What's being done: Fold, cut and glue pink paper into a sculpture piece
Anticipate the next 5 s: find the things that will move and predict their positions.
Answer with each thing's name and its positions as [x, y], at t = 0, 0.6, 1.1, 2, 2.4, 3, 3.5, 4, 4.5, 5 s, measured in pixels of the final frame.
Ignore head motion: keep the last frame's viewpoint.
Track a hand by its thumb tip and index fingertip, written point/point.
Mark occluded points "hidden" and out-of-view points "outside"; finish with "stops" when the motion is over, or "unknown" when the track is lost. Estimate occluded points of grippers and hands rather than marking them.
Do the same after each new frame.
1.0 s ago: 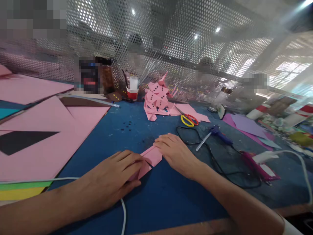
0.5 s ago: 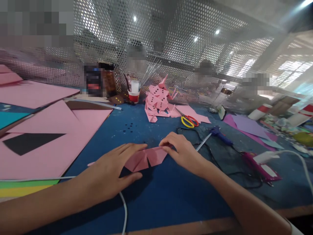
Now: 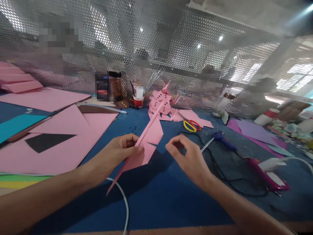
folded pink paper piece: [147, 143] [147, 153] [147, 155] [149, 161] [154, 175] [159, 167] [161, 172] [159, 172] stops
left hand: [146, 149]/[141, 148] [153, 155]/[151, 157] [153, 156]/[151, 160] [155, 167]/[151, 169] [159, 180]/[155, 183] [143, 151]/[143, 149] [151, 175]/[152, 179] [150, 173]/[150, 178] [149, 172]/[150, 179] [146, 171]/[150, 176]
right hand: [168, 145]/[169, 148] [157, 158]/[156, 158] [157, 161]/[156, 160] [166, 152]/[160, 146] [160, 157]/[158, 160] [170, 162]/[168, 162] [169, 165]/[171, 169] [161, 165]/[154, 163] [160, 164]/[155, 164] [158, 168]/[155, 169]

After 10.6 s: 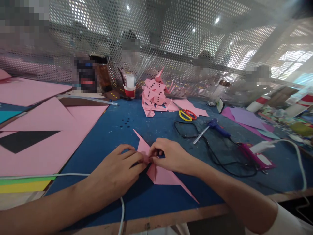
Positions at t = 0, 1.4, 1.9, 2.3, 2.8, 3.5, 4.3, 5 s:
left hand: [137, 165]/[146, 168] [135, 170]/[145, 169] [132, 171]/[146, 169] [135, 170]/[145, 171] [134, 170]/[145, 171] [131, 169]/[146, 169] stops

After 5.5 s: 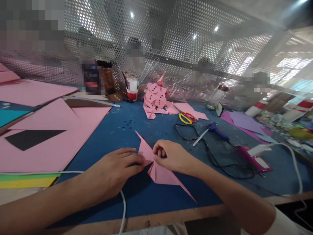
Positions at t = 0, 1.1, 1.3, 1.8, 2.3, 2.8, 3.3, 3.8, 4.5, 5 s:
folded pink paper piece: [154, 164] [157, 164] [157, 163] [157, 159] [151, 136] [152, 139] [150, 144] stops
left hand: [130, 168]/[147, 169] [143, 157]/[153, 148] [144, 153]/[153, 154] [145, 152]/[152, 152] [149, 135]/[146, 137] [154, 138]/[150, 140] [155, 144]/[146, 146] [155, 143]/[147, 146] [156, 143]/[149, 147] [155, 143]/[151, 145]
right hand: [158, 158]/[156, 155] [160, 158]/[162, 158] [160, 158]/[161, 157] [160, 154]/[161, 154] [169, 132]/[171, 129] [162, 140]/[162, 136] [160, 143]/[159, 143] [159, 144]/[159, 144] stops

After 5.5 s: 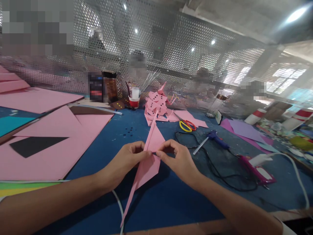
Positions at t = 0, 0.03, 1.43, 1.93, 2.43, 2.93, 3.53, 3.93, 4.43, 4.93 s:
scissors with red and yellow handles: [184, 123] [184, 123] [184, 123] [184, 123] [184, 123] [184, 123] [191, 121] [187, 124] [166, 139] [167, 137]
left hand: [157, 152]/[151, 155] [157, 152]/[151, 155] [157, 158]/[154, 157] [158, 154]/[150, 159] [156, 155]/[150, 156] [149, 156]/[150, 153] [144, 158]/[154, 160] [140, 171]/[152, 168] stops
right hand: [158, 152]/[159, 152] [158, 152]/[159, 152] [158, 158]/[157, 142] [161, 154]/[160, 139] [171, 137]/[173, 126] [185, 123]/[188, 120] [189, 123]/[193, 126] [175, 130]/[178, 138] [150, 151]/[158, 151] [153, 147]/[159, 151]

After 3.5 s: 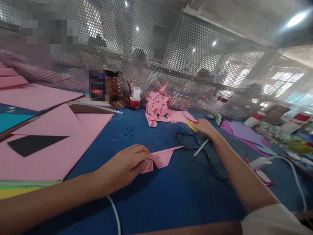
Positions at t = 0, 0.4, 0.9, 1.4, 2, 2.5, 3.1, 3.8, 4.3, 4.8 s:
scissors with red and yellow handles: [191, 122] [190, 126] [168, 141] [169, 139] [170, 140] [172, 143] [177, 144] [173, 146] [168, 139] [167, 139]
left hand: [145, 159]/[155, 162] [141, 172]/[154, 169] [140, 174]/[153, 172] [140, 173]/[154, 171] stops
right hand: [190, 124]/[193, 127] [178, 131]/[180, 140] [152, 152]/[160, 152] [155, 148]/[160, 152] [156, 151]/[161, 153] [156, 155]/[161, 154] [161, 152]/[165, 156] [157, 160]/[162, 158] [152, 151]/[159, 151] [152, 150]/[158, 150]

